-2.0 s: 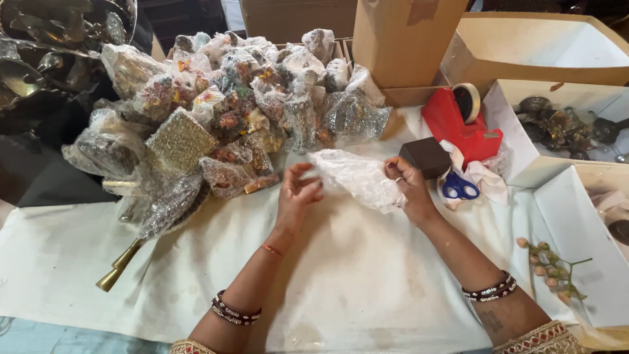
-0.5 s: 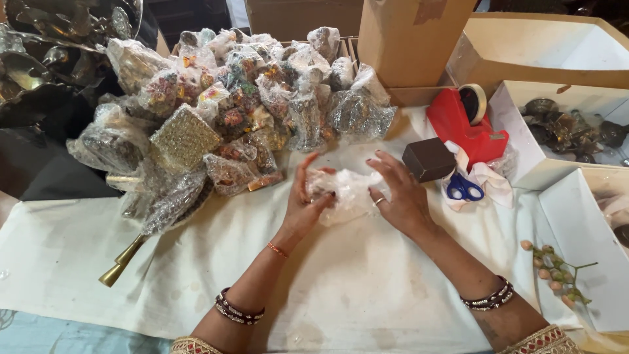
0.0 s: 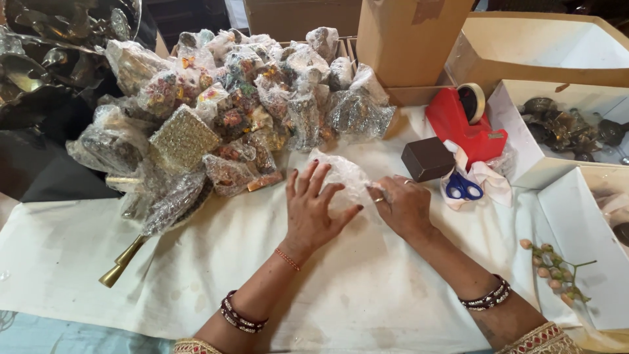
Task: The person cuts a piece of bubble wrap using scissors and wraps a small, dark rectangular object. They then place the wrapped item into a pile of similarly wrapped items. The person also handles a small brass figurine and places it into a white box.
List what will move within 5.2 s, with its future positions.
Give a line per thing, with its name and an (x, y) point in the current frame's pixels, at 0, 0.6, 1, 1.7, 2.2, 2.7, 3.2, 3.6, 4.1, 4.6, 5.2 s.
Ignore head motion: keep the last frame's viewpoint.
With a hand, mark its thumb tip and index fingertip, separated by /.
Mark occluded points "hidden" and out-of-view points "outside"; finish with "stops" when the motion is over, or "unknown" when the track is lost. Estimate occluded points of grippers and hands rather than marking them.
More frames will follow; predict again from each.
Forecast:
clear bubble wrap sheet: (345, 182) (356, 184) (356, 184) (360, 195) (364, 196) (352, 199) (339, 184) (329, 180) (318, 174) (321, 179) (321, 172)
blue-handled scissors: (458, 182) (458, 182) (458, 182) (458, 182) (458, 182) (458, 182) (453, 181) (460, 170) (412, 160) (352, 206) (353, 201)
left hand: (358, 205)/(341, 187) (348, 208)/(350, 204) (349, 203)/(346, 199) (358, 210)/(350, 206) (359, 211)/(351, 205) (340, 203)/(334, 192) (320, 188)/(313, 177) (310, 185)/(303, 175) (312, 181)/(310, 166) (305, 178)/(300, 155) (316, 179)/(313, 173)
right hand: (370, 187)/(378, 188) (392, 182)/(385, 168) (389, 177)/(386, 170) (383, 191)/(369, 180) (382, 188)/(372, 176) (360, 207)/(359, 187) (451, 189)/(462, 177) (467, 176)/(468, 170) (405, 174)/(399, 159) (367, 220)/(353, 210) (365, 218)/(351, 213)

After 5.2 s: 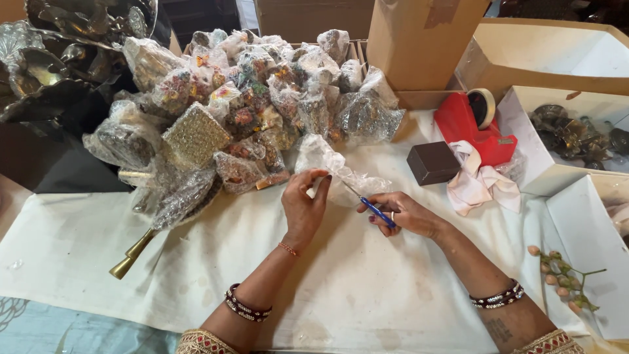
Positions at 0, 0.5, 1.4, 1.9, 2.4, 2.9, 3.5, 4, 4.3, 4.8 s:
clear bubble wrap sheet: (332, 171) (333, 167) (337, 172) (332, 169) (332, 171) (331, 174) (331, 179) (333, 175) (336, 178) (341, 185)
blue-handled scissors: (364, 201) (362, 198) (364, 202) (365, 197) (370, 202) (362, 204) (363, 208) (362, 202) (385, 178) (392, 180)
right hand: (374, 219)/(360, 213) (371, 216)/(361, 214) (373, 220)/(363, 215) (378, 216)/(363, 211) (377, 216)/(368, 216) (373, 221)/(363, 219) (374, 224)/(365, 224) (373, 219)/(364, 219) (386, 192)/(378, 191) (405, 198)/(407, 187)

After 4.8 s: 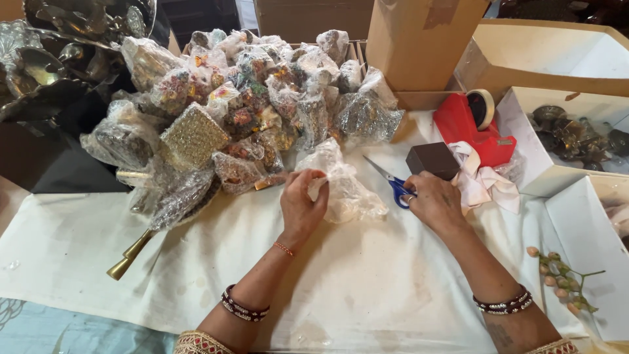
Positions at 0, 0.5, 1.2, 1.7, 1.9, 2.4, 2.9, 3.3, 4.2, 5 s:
clear bubble wrap sheet: (340, 185) (363, 198) (363, 173) (366, 207) (363, 198) (360, 208) (362, 205) (367, 205) (364, 210) (359, 211)
left hand: (324, 183)/(322, 175) (349, 201)/(349, 200) (297, 176)/(292, 169) (350, 202)/(342, 174) (331, 188)/(328, 180) (346, 189)/(341, 186) (347, 192)/(342, 189) (348, 197)/(345, 194) (358, 203)/(352, 195) (362, 209)/(357, 207)
right hand: (404, 198)/(406, 187) (380, 190)/(378, 181) (426, 158)/(423, 159) (391, 201)/(386, 199) (400, 184)/(396, 181) (368, 209)/(380, 175) (379, 192)/(373, 181) (387, 188)/(379, 180) (387, 198)/(374, 188) (376, 192)/(377, 188)

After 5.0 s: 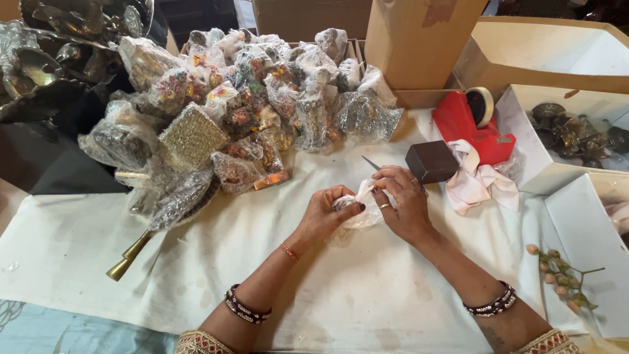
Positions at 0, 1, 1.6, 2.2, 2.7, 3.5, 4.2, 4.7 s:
clear bubble wrap sheet: (359, 210) (361, 220) (362, 213) (373, 200) (372, 203) (365, 209) (359, 212) (363, 198)
left hand: (362, 208)/(357, 207) (360, 206)/(361, 213) (353, 198)/(360, 193) (342, 190)/(348, 180) (358, 202)/(367, 192) (353, 205)/(350, 210) (350, 199)/(338, 212) (321, 180)/(324, 193)
right hand: (376, 191)/(377, 187) (374, 189)/(377, 186) (372, 192)/(375, 178) (415, 165)/(414, 164) (376, 196)/(383, 170) (377, 190)/(376, 178) (364, 204)/(368, 201) (358, 216)/(356, 213)

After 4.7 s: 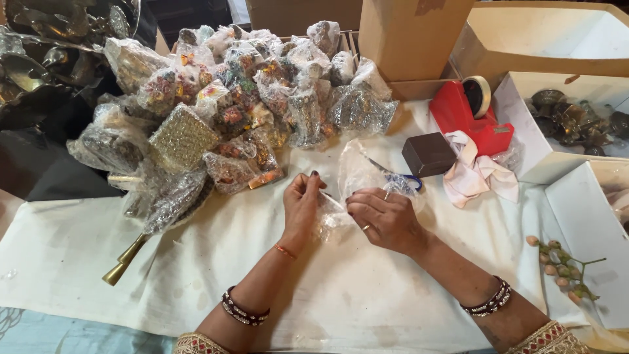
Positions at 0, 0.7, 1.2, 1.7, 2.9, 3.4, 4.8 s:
clear bubble wrap sheet: (358, 193) (339, 179) (328, 181) (326, 184) (360, 209) (344, 212) (351, 195)
left hand: (316, 175)/(319, 189) (297, 164)/(302, 161) (246, 160)/(250, 157) (345, 208)/(341, 202) (345, 195)/(343, 188) (314, 187)/(306, 173) (291, 167)/(281, 151)
right hand: (352, 211)/(350, 208) (352, 214)/(351, 194) (378, 191)/(376, 183) (372, 190)/(364, 178) (388, 172)/(392, 169) (355, 228)/(355, 193) (394, 170)/(393, 164)

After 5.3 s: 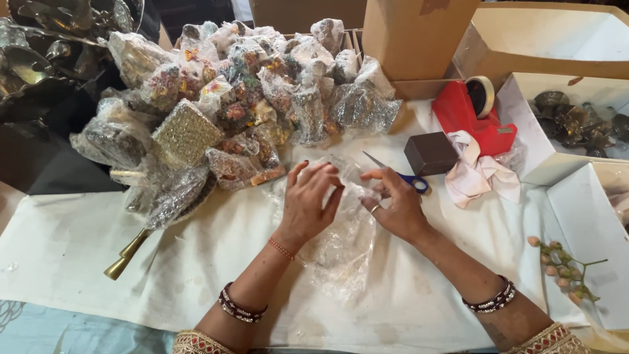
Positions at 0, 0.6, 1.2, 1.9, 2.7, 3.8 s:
clear bubble wrap sheet: (336, 228) (341, 218) (335, 224) (341, 199) (331, 192) (316, 200)
left hand: (344, 190)/(341, 186) (334, 184)/(334, 179) (333, 180)/(325, 184) (291, 156)/(294, 159) (313, 164)/(309, 170) (273, 161)/(274, 155)
right hand: (363, 198)/(365, 176) (368, 196)/(368, 175) (364, 196)/(364, 191) (393, 173)/(391, 167) (354, 225)/(353, 205) (363, 210)/(363, 175)

